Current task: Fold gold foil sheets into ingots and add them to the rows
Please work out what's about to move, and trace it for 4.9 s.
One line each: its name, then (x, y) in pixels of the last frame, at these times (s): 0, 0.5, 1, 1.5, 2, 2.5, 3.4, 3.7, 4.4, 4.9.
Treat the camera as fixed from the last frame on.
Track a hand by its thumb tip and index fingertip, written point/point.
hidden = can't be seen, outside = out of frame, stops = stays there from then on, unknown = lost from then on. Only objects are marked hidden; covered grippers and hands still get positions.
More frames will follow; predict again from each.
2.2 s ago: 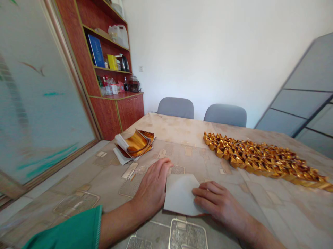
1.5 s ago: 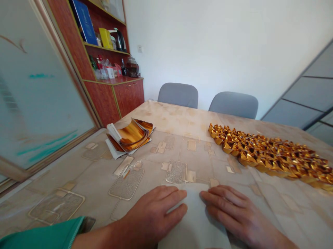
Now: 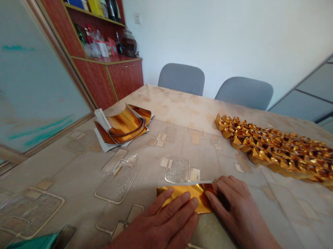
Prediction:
left hand: (184, 241)/(200, 223) (182, 236)/(203, 216) (180, 235)/(200, 214) (180, 234)/(193, 217) outside/(195, 215) outside/(192, 217) outside/(171, 226) (161, 241)/(168, 228) (163, 215)/(163, 218) (167, 210)/(164, 215)
right hand: (208, 191)/(213, 202) (210, 188)/(212, 200) (209, 188)/(211, 200) (209, 187)/(210, 198) (197, 234)/(190, 221) (218, 230)/(208, 219) outside/(181, 229) (229, 228)/(219, 224) (179, 208)/(181, 216) (182, 210)/(180, 220)

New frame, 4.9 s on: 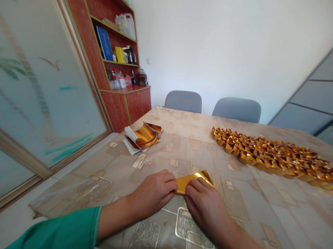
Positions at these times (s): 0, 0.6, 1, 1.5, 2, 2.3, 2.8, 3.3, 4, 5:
gold foil sheet: (189, 183) (191, 181) (191, 182) (191, 182) (191, 183) (191, 182) (193, 181) (190, 180) (199, 187) (201, 189)
left hand: (176, 190)/(174, 196) (178, 185)/(173, 184) (179, 183)/(172, 182) (178, 184)/(171, 181) (176, 184)/(169, 179) (177, 181)/(172, 177) (182, 188)/(180, 189) (190, 181)/(187, 182) (183, 172)/(181, 177) (196, 182)/(198, 185)
right hand: (187, 193)/(185, 199) (189, 186)/(191, 197) (191, 188)/(191, 195) (191, 189)/(191, 194) (189, 189)/(185, 184) (191, 192)/(185, 183) (188, 192)/(187, 188) (193, 183)/(190, 188) (200, 174)/(202, 190) (199, 173)/(199, 181)

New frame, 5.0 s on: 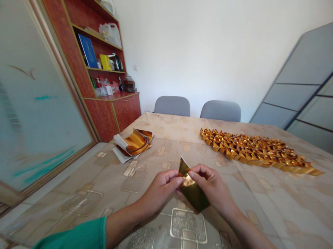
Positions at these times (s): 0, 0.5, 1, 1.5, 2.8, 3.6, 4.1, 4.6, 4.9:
gold foil sheet: (191, 187) (177, 185) (183, 193) (184, 189) (185, 188) (191, 185) (189, 187) stops
left hand: (186, 181)/(189, 184) (176, 174)/(177, 171) (176, 183)/(179, 180) (181, 216)/(176, 203) (177, 197)/(177, 197) (184, 205)/(185, 201) (189, 195)/(183, 197) (186, 192)/(190, 187) (184, 194)/(190, 183)
right hand: (188, 172)/(190, 180) (194, 183)/(184, 168) (190, 190)/(187, 194) (185, 200)/(182, 205) (182, 190)/(185, 190) (193, 189)/(198, 164) (190, 193)/(192, 189) (192, 193)/(193, 183) (192, 194)/(196, 183)

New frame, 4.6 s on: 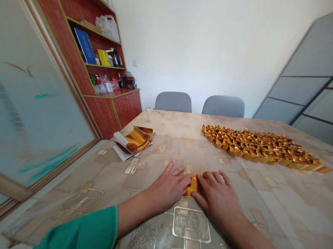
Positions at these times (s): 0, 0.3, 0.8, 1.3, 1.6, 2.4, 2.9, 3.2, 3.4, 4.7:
left hand: (188, 190)/(192, 184) (187, 192)/(193, 180) (188, 194)/(195, 181) (187, 192)/(193, 177) (188, 192)/(192, 176) (187, 200)/(189, 199) (186, 196)/(183, 200) (182, 195)/(180, 201) (183, 197)/(185, 197) (182, 198)/(185, 199)
right hand: (194, 191)/(196, 180) (195, 191)/(199, 181) (200, 191)/(199, 181) (199, 179)/(196, 178) (203, 183)/(201, 186) (198, 199)/(197, 200) (192, 185)/(193, 189) (191, 182)/(194, 185) stops

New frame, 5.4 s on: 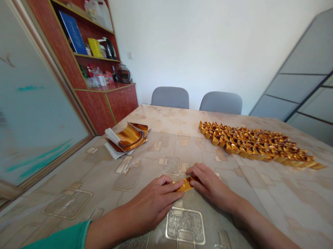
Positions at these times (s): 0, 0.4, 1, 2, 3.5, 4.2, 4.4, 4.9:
gold foil sheet: (185, 185) (184, 185) (185, 183) (193, 170) (182, 172) (185, 176) (184, 176) (185, 169)
left hand: (176, 204)/(188, 200) (177, 206)/(184, 197) (184, 185)/(180, 182) (187, 171)/(183, 178) (184, 166)/(181, 168) (188, 171)/(185, 175) (188, 169)/(185, 174) (189, 170)/(187, 175)
right hand: (191, 181)/(187, 178) (191, 182)/(188, 179) (192, 181)/(188, 179) (210, 155)/(203, 167) (193, 176)/(188, 163) (191, 185)/(181, 184) (190, 186)/(180, 181) (189, 185)/(187, 188)

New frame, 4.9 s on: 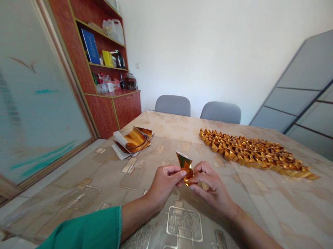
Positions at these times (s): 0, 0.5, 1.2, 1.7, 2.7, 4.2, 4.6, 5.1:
gold foil sheet: (186, 170) (187, 169) (186, 168) (184, 168) (185, 169) (190, 167) (189, 170) (192, 184)
left hand: (189, 172)/(188, 177) (190, 172)/(190, 179) (189, 172)/(189, 175) (188, 171)/(186, 173) (190, 173)/(188, 176) (188, 174)/(193, 175) (186, 173)/(191, 175) (192, 179)/(188, 181)
right hand: (189, 185)/(187, 187) (190, 173)/(195, 179) (190, 175)/(192, 178) (192, 173)/(193, 178) (191, 173)/(194, 181) (192, 174)/(194, 183) (200, 165)/(196, 179) (194, 170)/(198, 180)

